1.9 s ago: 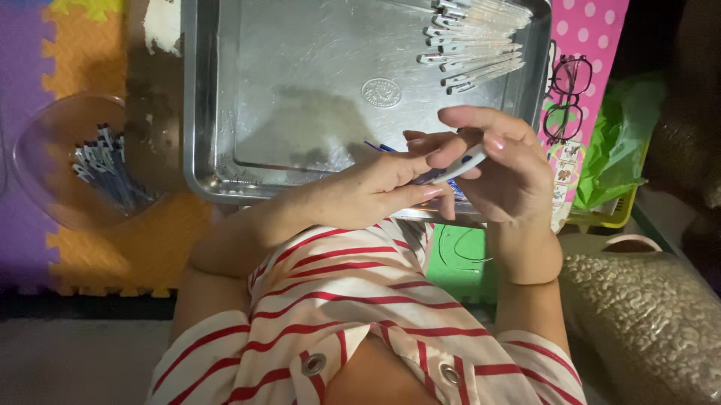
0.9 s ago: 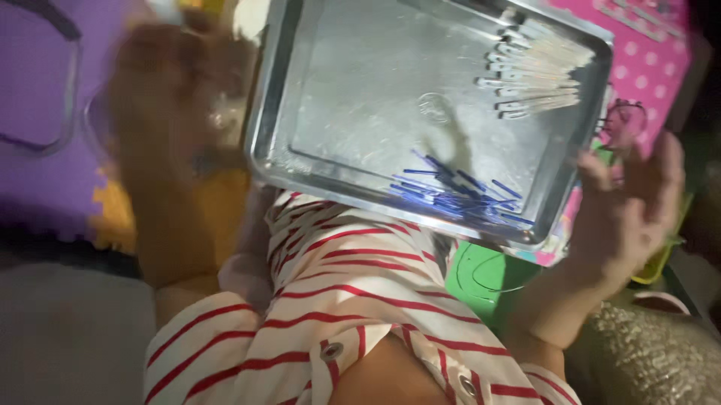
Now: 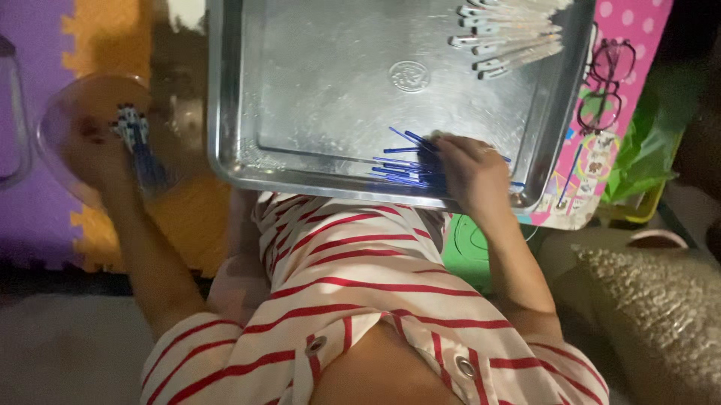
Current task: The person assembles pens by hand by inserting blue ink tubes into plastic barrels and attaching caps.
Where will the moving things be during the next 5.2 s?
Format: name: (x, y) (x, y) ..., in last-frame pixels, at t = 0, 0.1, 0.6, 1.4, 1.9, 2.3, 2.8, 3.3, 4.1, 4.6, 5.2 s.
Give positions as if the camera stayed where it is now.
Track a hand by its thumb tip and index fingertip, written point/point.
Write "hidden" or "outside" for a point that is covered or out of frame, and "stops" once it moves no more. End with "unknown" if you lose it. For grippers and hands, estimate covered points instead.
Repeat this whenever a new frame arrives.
clear pen barrel with white clip: hidden hidden hidden (349, 26) (319, 66) (319, 66) (319, 66) (319, 66) (319, 66) (319, 66) (311, 58)
thin blue ink tube: hidden hidden hidden hidden hidden hidden (469, 132) (470, 166) (479, 181) (434, 172) (475, 165)
left hand: (94, 121)/(98, 120) (54, 73)/(60, 117) (454, 41)/(458, 31) outside (250, 133)/(234, 153) (281, 137)/(269, 136) (334, 154)/(336, 141) (399, 195)/(402, 179) (387, 170)/(374, 159) (409, 189)/(391, 167) (291, 64)/(289, 73)
right hand: (442, 152)/(436, 141) (431, 145)/(421, 128) (421, 133)/(418, 132) (446, 126)/(440, 111) (432, 143)/(424, 125) (424, 136)/(422, 124) (484, 124)/(484, 114) (505, 156)/(505, 150) (513, 186)/(518, 183) (456, 164)/(453, 160) (498, 159)/(501, 146)

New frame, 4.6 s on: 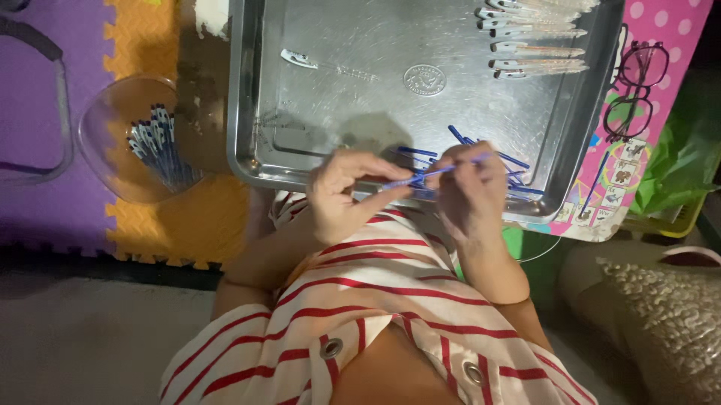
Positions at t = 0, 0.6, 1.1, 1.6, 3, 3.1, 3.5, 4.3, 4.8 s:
clear pen barrel with white clip: (328, 66) (321, 59) (388, 162) (404, 165) (345, 135) (358, 141) (375, 153) (420, 168) (419, 173)
thin blue ink tube: (437, 172) (486, 168) (494, 152) (485, 156) hidden hidden hidden hidden hidden
blue pen plunger cap: hidden hidden hidden hidden hidden (445, 131) (480, 149) (475, 152) (491, 159)
left hand: (410, 189)/(391, 166) (303, 64)/(301, 73) (391, 174)/(413, 136) (401, 174)/(425, 153) (336, 143)/(334, 97) (351, 153)/(357, 108) (367, 156)/(386, 120) (448, 181)/(442, 162) (451, 179)/(450, 157)
right hand: (461, 165)/(458, 161) (510, 162)/(514, 149) (545, 145)/(536, 136) (536, 154)/(531, 146) (427, 158)/(419, 134) (440, 144)/(436, 111) (483, 144)/(504, 119) (501, 147)/(521, 134) (481, 168)/(490, 140)

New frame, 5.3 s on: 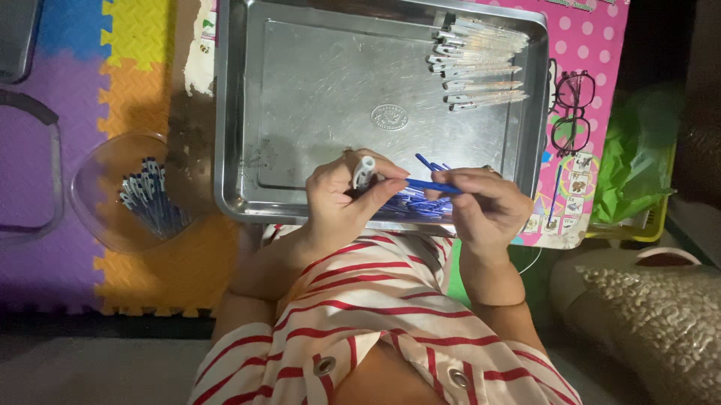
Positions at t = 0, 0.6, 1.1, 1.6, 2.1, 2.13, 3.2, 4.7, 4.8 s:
clear pen barrel with white clip: (363, 177) (395, 197) (408, 202) (419, 204) (427, 201) (429, 201) (430, 200) (450, 184) (505, 147)
blue pen plunger cap: (434, 187) (469, 167) (474, 172) (472, 177) (470, 177) (471, 177) (471, 166) hidden (568, 113)
left hand: (406, 179)/(403, 172) (425, 200)/(414, 208) (430, 203)/(455, 173) (431, 214)/(463, 190) (439, 214)/(473, 209) (440, 218)/(469, 212) (432, 220)/(470, 208) (435, 227)/(449, 209) (418, 217)/(428, 170)
right hand: (454, 198)/(456, 184) (508, 158)/(509, 143) (487, 153)/(504, 146) (473, 157)/(494, 157) (462, 176)/(479, 169) (464, 177)/(481, 169) (487, 175)/(476, 161) (454, 182)/(447, 169) (512, 147)/(508, 120)

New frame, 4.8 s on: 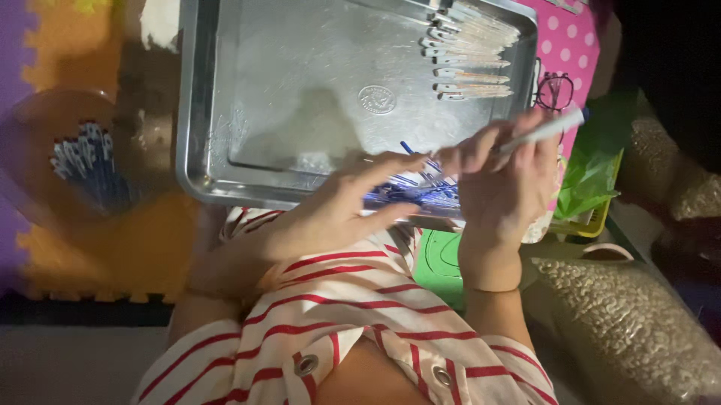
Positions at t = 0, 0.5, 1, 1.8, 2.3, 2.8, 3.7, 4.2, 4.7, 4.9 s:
clear pen barrel with white clip: (513, 144) (494, 140) (479, 140) outside hidden hidden hidden hidden hidden hidden
blue pen plunger cap: (584, 115) (554, 87) hidden hidden hidden hidden hidden hidden hidden hidden
thin blue ink tube: hidden hidden hidden hidden hidden hidden hidden (350, 155) (285, 135) (273, 125)
left hand: (413, 211)/(428, 162) (372, 197)/(385, 152) (371, 193)/(383, 148) (8, 118)/(44, 110) (93, 169)/(85, 155) (82, 104)/(81, 102) (256, 157)/(268, 134) (269, 156)/(279, 147) (270, 161)/(266, 147) (271, 159)/(261, 158)
right hand: (520, 144)/(520, 116) (504, 134)/(499, 108) (568, 112)/(493, 131) (504, 165)/(508, 114) (563, 158)/(567, 140) (400, 189)/(400, 174) (415, 158)/(417, 151) (350, 169)/(352, 160) (293, 145)/(298, 139) (282, 133)/(283, 130)

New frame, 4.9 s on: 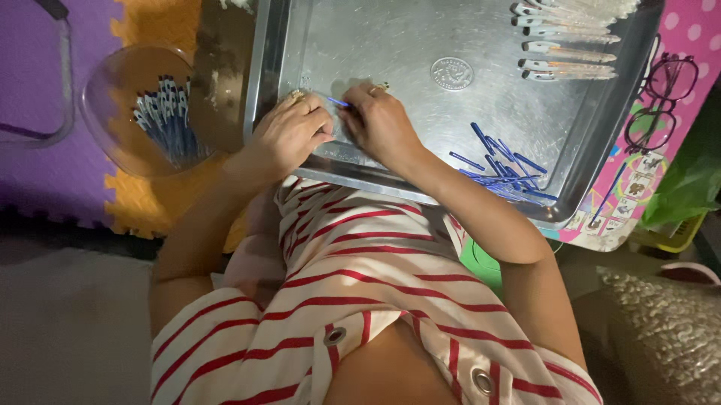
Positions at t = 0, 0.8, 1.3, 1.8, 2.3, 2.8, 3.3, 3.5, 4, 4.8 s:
thin blue ink tube: (338, 102) (515, 189) (495, 177) (502, 148) outside (708, 219) (645, 182) (603, 163) (526, 167) (503, 140)
clear pen barrel with white clip: hidden hidden hidden hidden hidden (543, 64) (429, 5) (360, 61) (439, 170) (449, 150)
left hand: (332, 137)/(323, 135) (422, 186)/(425, 178) (420, 177)/(431, 173) (478, 159)/(491, 144) (455, 71)/(469, 80) (492, 48)/(505, 46) outside outside/(399, 1) (450, 189)/(487, 162) (460, 161)/(475, 135)
right hand: (345, 111)/(347, 108) (543, 187)/(520, 184) (505, 176)/(492, 174) (534, 148)/(522, 144) outside (708, 239)/(714, 227) (664, 198)/(661, 186) (632, 174)/(627, 163) (577, 166)/(551, 163) (487, 142)/(532, 124)

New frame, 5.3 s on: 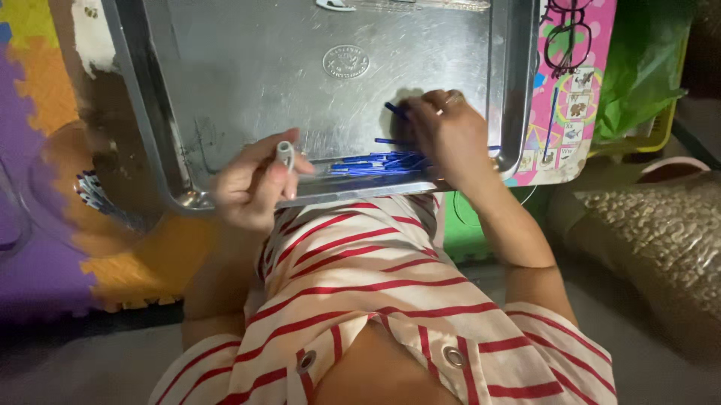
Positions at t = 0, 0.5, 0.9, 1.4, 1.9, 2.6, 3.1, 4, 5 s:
clear pen barrel with white clip: (286, 160) (337, 177) (343, 202) (345, 198) (356, 187) (354, 172) (371, 164) (399, 150) (411, 162)
blue pen plunger cap: (401, 114) (418, 122) (439, 169) (425, 175) (429, 155) (416, 136) (457, 124) (460, 93) (484, 103)
left hand: (283, 162)/(290, 131) (332, 185)/(350, 158) (361, 209)/(363, 183) (367, 207)/(362, 184) (369, 200)/(368, 167) (368, 177)/(365, 157) (386, 172)/(392, 146) (394, 183)/(422, 164) (396, 197)/(428, 180)
right hand: (409, 112)/(409, 105) (411, 138)/(419, 119) (465, 166)/(476, 148) (448, 173)/(452, 159) (439, 150)/(445, 135) (409, 136)/(415, 124) (467, 124)/(475, 106) (481, 117)/(474, 56) (494, 98)/(493, 85)

